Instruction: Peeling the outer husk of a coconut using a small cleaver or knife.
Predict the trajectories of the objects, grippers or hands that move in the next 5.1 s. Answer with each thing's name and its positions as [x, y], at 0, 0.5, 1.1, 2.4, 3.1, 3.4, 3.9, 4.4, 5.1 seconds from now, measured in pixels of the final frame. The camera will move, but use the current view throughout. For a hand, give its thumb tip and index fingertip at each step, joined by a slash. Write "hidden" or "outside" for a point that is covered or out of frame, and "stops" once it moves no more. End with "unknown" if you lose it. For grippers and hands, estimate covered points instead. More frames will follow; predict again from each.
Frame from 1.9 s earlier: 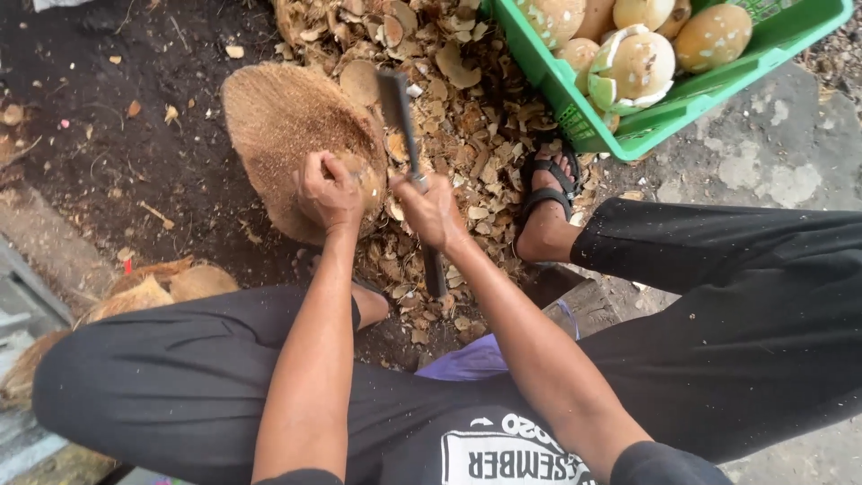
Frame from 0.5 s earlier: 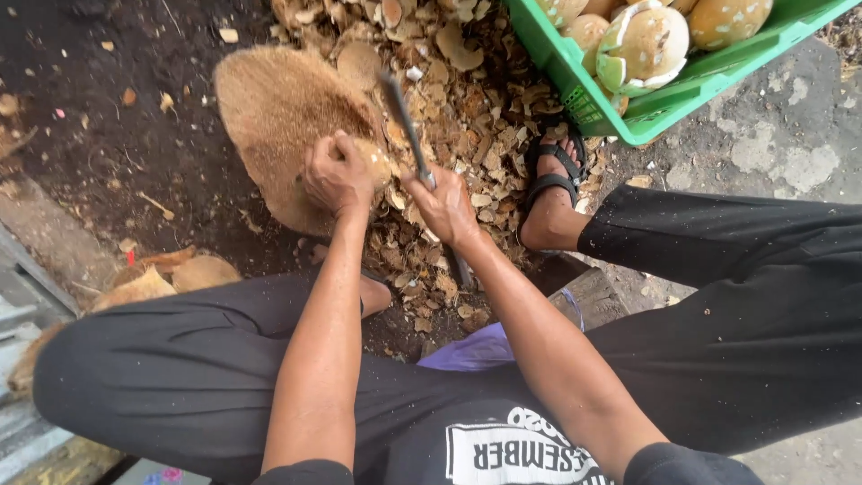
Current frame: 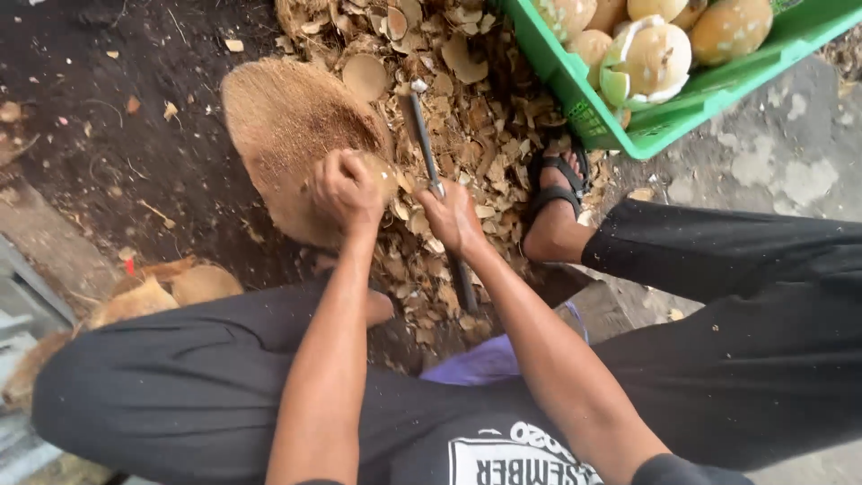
small brown coconut: [361, 185] [364, 189] [365, 177] [346, 170] [351, 167] [346, 169] [349, 167] [349, 161] [348, 195]
small cleaver with wooden handle: [438, 193] [440, 197] [442, 171] [414, 209] [427, 182] [427, 189] [429, 167] [438, 156] [420, 205]
left hand: [343, 143]/[347, 147] [353, 147]/[352, 143] [358, 158]/[362, 151] [334, 142]/[326, 148] [338, 129]/[339, 134] [333, 126]/[335, 131] [333, 127]/[335, 133] [344, 124]/[331, 136] [346, 163]/[331, 156]
right hand: [413, 181]/[427, 202] [414, 184]/[427, 206] [412, 172]/[423, 199] [395, 214]/[400, 229] [404, 182]/[415, 202] [405, 184]/[411, 209] [401, 164]/[409, 193] [411, 157]/[418, 183] [397, 203]/[404, 222]

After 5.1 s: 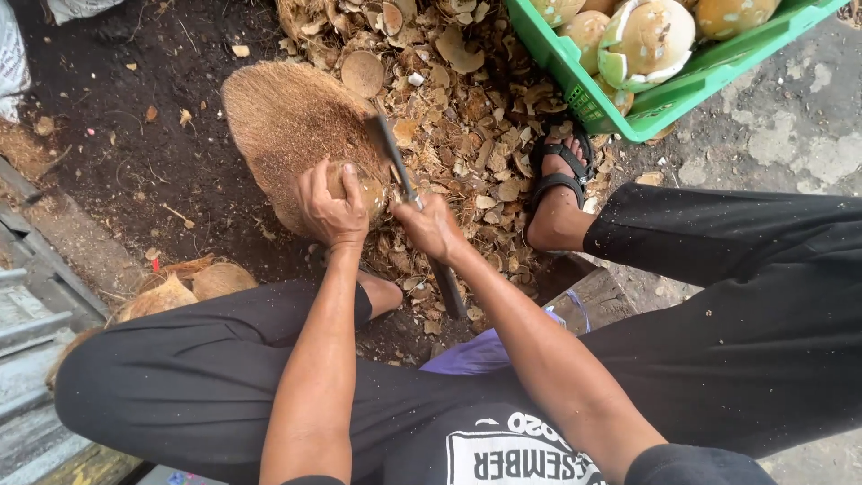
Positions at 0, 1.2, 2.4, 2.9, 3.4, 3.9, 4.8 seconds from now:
small cleaver with wooden handle: [418, 203] [413, 206] [428, 180] [408, 202] [404, 187] [400, 193] [416, 196]
left hand: [345, 165]/[331, 159] [342, 159]/[324, 170] [339, 147]/[325, 158] [314, 149]/[329, 157] [318, 151]/[332, 164] [319, 154]/[333, 163] [326, 163]/[329, 160]
right hand: [395, 202]/[403, 220] [397, 208]/[403, 226] [405, 181]/[415, 201] [390, 204]/[398, 221] [375, 185]/[390, 206] [373, 192]/[386, 209] [391, 200]/[401, 216]

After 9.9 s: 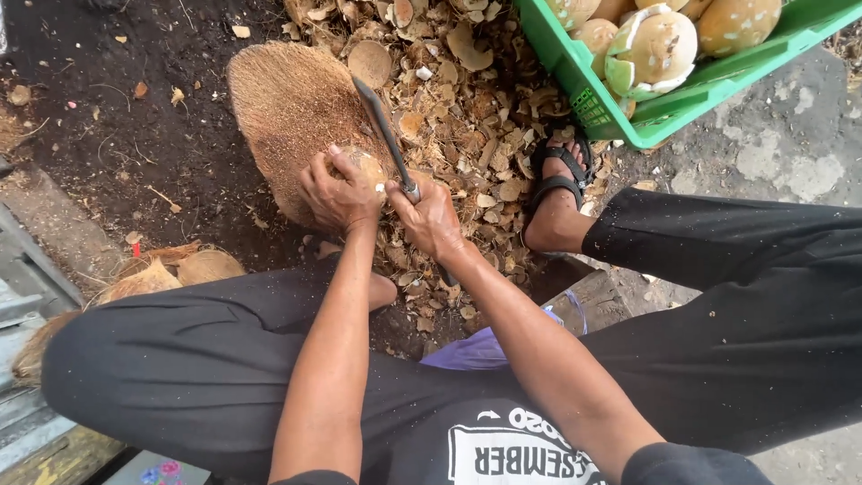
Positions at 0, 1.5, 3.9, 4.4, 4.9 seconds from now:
small cleaver with wooden handle: [411, 193] [435, 173] [455, 184] stops
left hand: [335, 148]/[328, 157] [344, 142]/[328, 158] [377, 158]/[325, 160] [382, 161]/[303, 158] [374, 171]/[326, 156]
right hand: [388, 182]/[397, 205] [411, 181]/[414, 201] unknown

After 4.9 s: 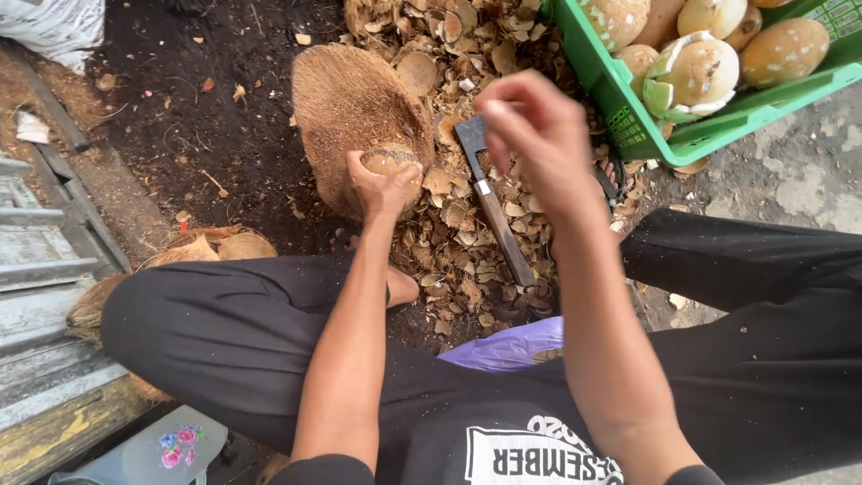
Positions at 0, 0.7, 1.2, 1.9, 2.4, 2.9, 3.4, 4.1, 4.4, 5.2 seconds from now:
small brown coconut: [389, 174] [385, 157] [388, 148] [385, 148] [385, 136] [383, 160] [382, 161] [383, 158] [386, 160] [373, 166]
small cleaver with wooden handle: [483, 189] [491, 190] [454, 167] [446, 179] [456, 150] [441, 186] [446, 178] [466, 153] [442, 187] [466, 169]
left hand: [409, 168]/[367, 150] [395, 130]/[371, 129] [370, 119]/[377, 130] [372, 120]/[381, 127] [373, 119]/[383, 127] [378, 124]/[377, 126] [380, 135]/[380, 138] [379, 131]/[379, 137] [386, 139]/[382, 133] [382, 149]/[358, 131]
right hand: [494, 122]/[485, 122] [484, 206]/[497, 192] [440, 168]/[438, 172] [426, 177]/[432, 194] [434, 153]/[445, 180] [420, 177]/[424, 195] [428, 167]/[434, 189] [442, 143]/[447, 168] [423, 190]/[426, 204] [444, 160]/[451, 181]

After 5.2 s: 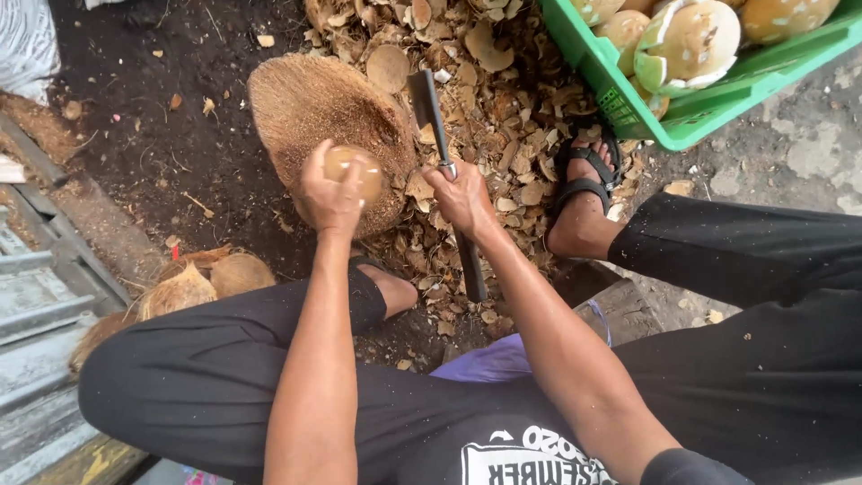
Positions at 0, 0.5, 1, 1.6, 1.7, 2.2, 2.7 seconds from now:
small brown coconut: [349, 178] [365, 184] [360, 186] [371, 172] [370, 172] [372, 171] [371, 163]
small cleaver with wooden handle: [447, 171] [427, 198] [423, 216] [446, 181] [434, 185] [423, 190] [429, 187]
left hand: [356, 158]/[328, 142] [362, 151]/[342, 145] [366, 153]/[346, 150] [359, 138]/[366, 145] stops
right hand: [423, 166]/[433, 186] [407, 192]/[414, 212] [404, 212]/[413, 234] [421, 184]/[430, 204] [415, 187]/[424, 207] [409, 191]/[412, 207] [416, 187]/[419, 202]

